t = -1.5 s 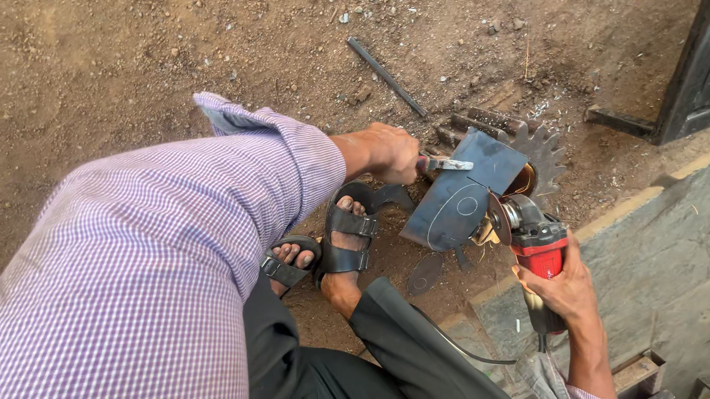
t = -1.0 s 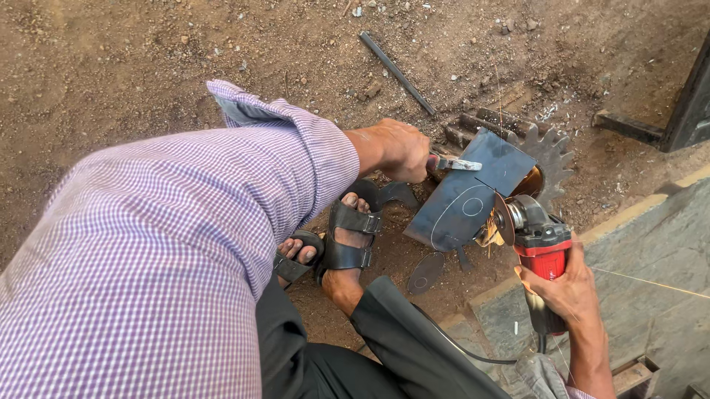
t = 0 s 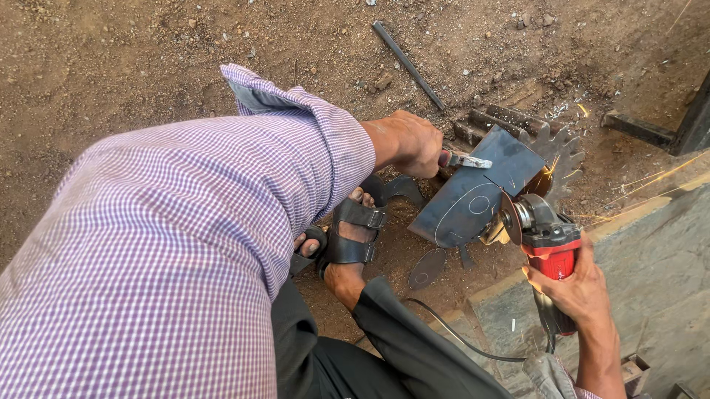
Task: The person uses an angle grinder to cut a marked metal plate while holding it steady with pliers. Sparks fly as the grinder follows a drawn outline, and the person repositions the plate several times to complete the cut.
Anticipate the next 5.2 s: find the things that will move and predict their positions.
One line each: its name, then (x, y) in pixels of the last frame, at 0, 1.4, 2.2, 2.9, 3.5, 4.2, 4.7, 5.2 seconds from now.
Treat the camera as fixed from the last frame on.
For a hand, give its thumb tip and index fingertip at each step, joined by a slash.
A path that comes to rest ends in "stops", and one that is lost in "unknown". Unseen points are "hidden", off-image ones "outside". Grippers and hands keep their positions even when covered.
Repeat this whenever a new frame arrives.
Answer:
red and black angle grinder: (551, 258) (550, 254) (563, 270) (506, 394) (473, 373) (504, 320) (502, 306) (514, 292)
red-handled pliers: (450, 158) (452, 158) (456, 163) (422, 192) (393, 217) (465, 164) (467, 162) (473, 158)
marked metal plate: (477, 188) (476, 188) (480, 195) (453, 225) (431, 249) (486, 208) (491, 204) (497, 198)
left hand: (439, 160)/(418, 160) (431, 162)/(418, 160) (421, 174)/(410, 170) unknown
right hand: (527, 271)/(575, 229) (527, 268)/(575, 225) (537, 278)/(566, 245) (506, 392)/(503, 369) (468, 365)/(481, 349) (498, 312)/(504, 298) (492, 296)/(507, 282) (500, 288)/(521, 272)

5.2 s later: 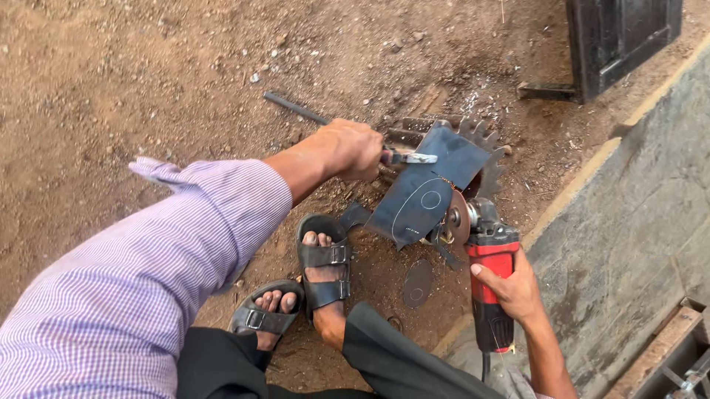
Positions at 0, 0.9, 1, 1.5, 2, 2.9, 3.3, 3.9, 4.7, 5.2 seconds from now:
red and black angle grinder: (491, 267) (505, 236) (504, 235) (504, 231) (505, 227) (508, 223) (510, 222) (484, 253) (462, 294) (455, 319)
red-handled pliers: (394, 157) (393, 144) (392, 143) (390, 141) (390, 138) (387, 139) (387, 140) (361, 172) (327, 204) (323, 217)
marked metal plate: (428, 185) (415, 174) (415, 172) (410, 171) (409, 170) (407, 170) (408, 169) (405, 181) (377, 200) (372, 205)
left hand: (373, 162)/(360, 163) (371, 152)/(359, 148) (374, 151)/(361, 147) (370, 151)/(363, 144) (378, 145)/(365, 146) (365, 150)/(362, 149) (371, 150)/(360, 150) (343, 194)/(334, 189) (315, 223)/(309, 217) (315, 235)/(309, 229)
right hand: (476, 268)/(492, 246) (486, 245)/(507, 219) (485, 244)/(504, 216) (484, 241)/(505, 213) (485, 236)/(507, 207) (489, 235)/(509, 201) (490, 235)/(507, 203) (467, 254)/(481, 231) (444, 292)/(465, 267) (437, 315)/(459, 293)

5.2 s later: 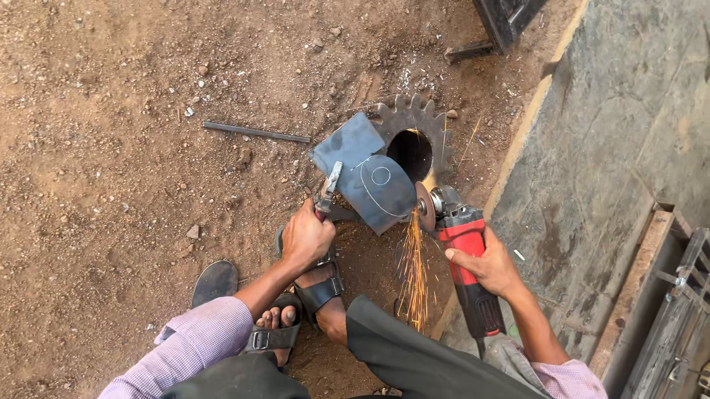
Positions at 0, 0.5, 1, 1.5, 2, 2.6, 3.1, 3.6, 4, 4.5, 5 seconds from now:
red and black angle grinder: (466, 253) (448, 279) (439, 289) (450, 280) (459, 270) (467, 257) (480, 246) (486, 229) (492, 221) (493, 229) (485, 253)
red-handled pliers: (326, 197) (323, 210) (322, 215) (325, 201) (343, 191) (352, 197) (360, 192) (364, 189) (365, 189) (368, 203) (361, 210)
marked metal plate: (366, 174) (362, 182) (362, 187) (368, 181) (387, 178) (395, 191) (398, 188) (405, 187) (406, 188) (410, 200) (406, 209)
left hand: (324, 214)/(316, 211) (323, 225)/(316, 224) (322, 230)/(314, 228) (319, 217)/(312, 215) (330, 206)/(319, 197) (338, 209)/(324, 196) (342, 207)/(331, 192) (352, 199)/(336, 188) (349, 204)/(338, 185) (352, 211)/(342, 198) (354, 224)/(337, 207)
right hand: (449, 253)/(462, 230) (437, 275)/(442, 258) (438, 280)/(426, 272) (439, 274)/(442, 256) (445, 265)/(450, 246) (451, 256)/(458, 236) (464, 248)/(477, 222) (470, 241)/(493, 195) (480, 239)/(499, 179) (485, 256)/(500, 193) (479, 278)/(494, 220)

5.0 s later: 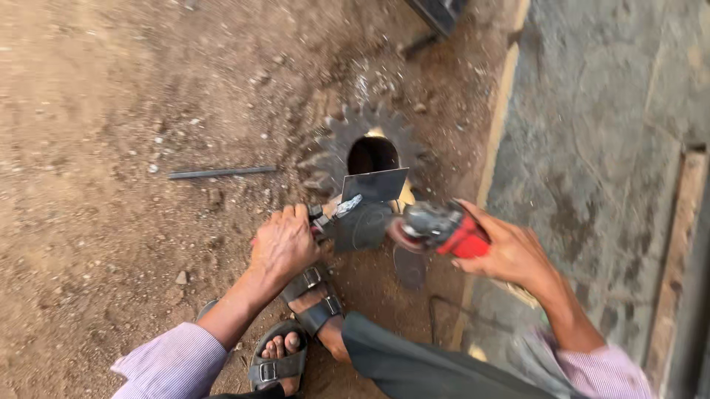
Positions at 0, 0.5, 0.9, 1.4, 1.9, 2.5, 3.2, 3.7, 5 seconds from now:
red and black angle grinder: (460, 237) (497, 244) (503, 253) (497, 261) (491, 263) (491, 265) (494, 265) (491, 262) (479, 232)
red-handled pliers: (324, 218) (296, 208) (296, 188) (287, 238) (269, 176) (305, 281) (273, 208) (302, 177) (321, 239)
marked metal plate: (368, 208) (340, 182) (343, 157) (357, 179) (357, 180) (338, 201) (361, 188) (362, 181) (355, 190)
left hand: (319, 235)/(298, 221) (289, 231)/(287, 233) (302, 209)/(299, 224) (284, 259)/(272, 267) (268, 197)/(250, 204) (305, 296)/(290, 306) (270, 230)/(255, 239) (299, 195)/(281, 202) (332, 248)/(319, 254)
right hand: (458, 265)/(464, 200) (480, 248)/(504, 213) (490, 249)/(504, 234) (486, 254)/(499, 243) (479, 257)/(493, 243) (481, 257)/(495, 245) (484, 257)/(498, 250) (480, 255)/(496, 247) (470, 224)/(473, 201)

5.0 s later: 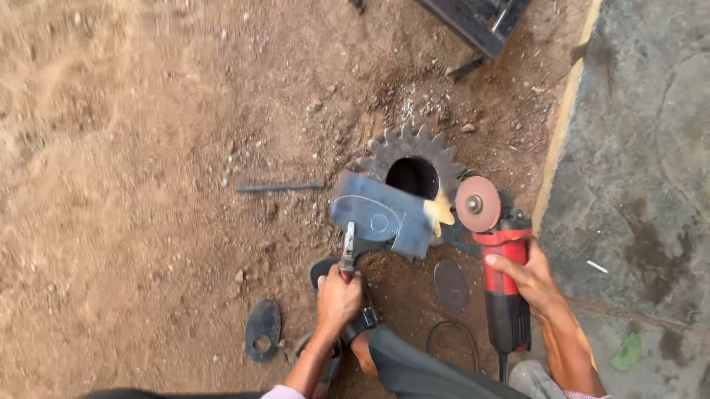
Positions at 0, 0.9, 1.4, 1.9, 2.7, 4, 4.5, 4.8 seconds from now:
red and black angle grinder: (504, 266) (482, 228) (475, 240) (461, 239) (473, 247) (467, 251) (455, 244) (447, 249)
red-handled pliers: (347, 259) (349, 250) (344, 237) (344, 232) (340, 229) stops
marked metal plate: (383, 215) (387, 201) (393, 209) (392, 214) stops
left hand: (355, 269)/(345, 274) (340, 249)/(333, 252) (328, 231)/(321, 239) (324, 231)/(315, 241) (329, 230)/(318, 238) (322, 232)/(309, 242) (317, 223)/(304, 234) (313, 225)/(301, 240)
right hand: (491, 257)/(501, 233) (468, 226)/(477, 205) (458, 239)/(472, 214) (446, 243)/(463, 215) (459, 239)/(466, 221) (450, 254)/(464, 227) (437, 240)/(452, 213) (429, 248)/(449, 219)

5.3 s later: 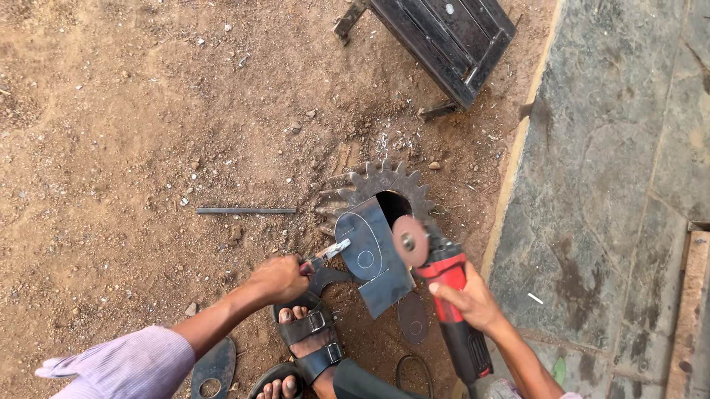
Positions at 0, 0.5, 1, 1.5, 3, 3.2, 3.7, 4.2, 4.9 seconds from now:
red and black angle grinder: (449, 293) (478, 293) (468, 307) (476, 329) (505, 337) (502, 334) (488, 322) (487, 328) (498, 316)
red-handled pliers: (317, 260) (287, 286) (287, 286) (287, 286) (287, 286) (287, 286) (287, 286) (287, 286) (300, 287)
left hand: (306, 270)/(293, 284) (395, 373)/(410, 319) outside/(466, 369) outside/(400, 372) outside/(470, 365) outside/(461, 360) outside/(427, 342) outside/(438, 349) (306, 320)/(291, 312)
right hand: (436, 286)/(441, 262) (486, 276)/(473, 268) (481, 289)/(458, 291) (493, 318)/(471, 308) (514, 315)/(492, 307) (512, 314)/(490, 306) (506, 306)/(483, 295) (501, 309)/(482, 299) (510, 305)/(489, 300)

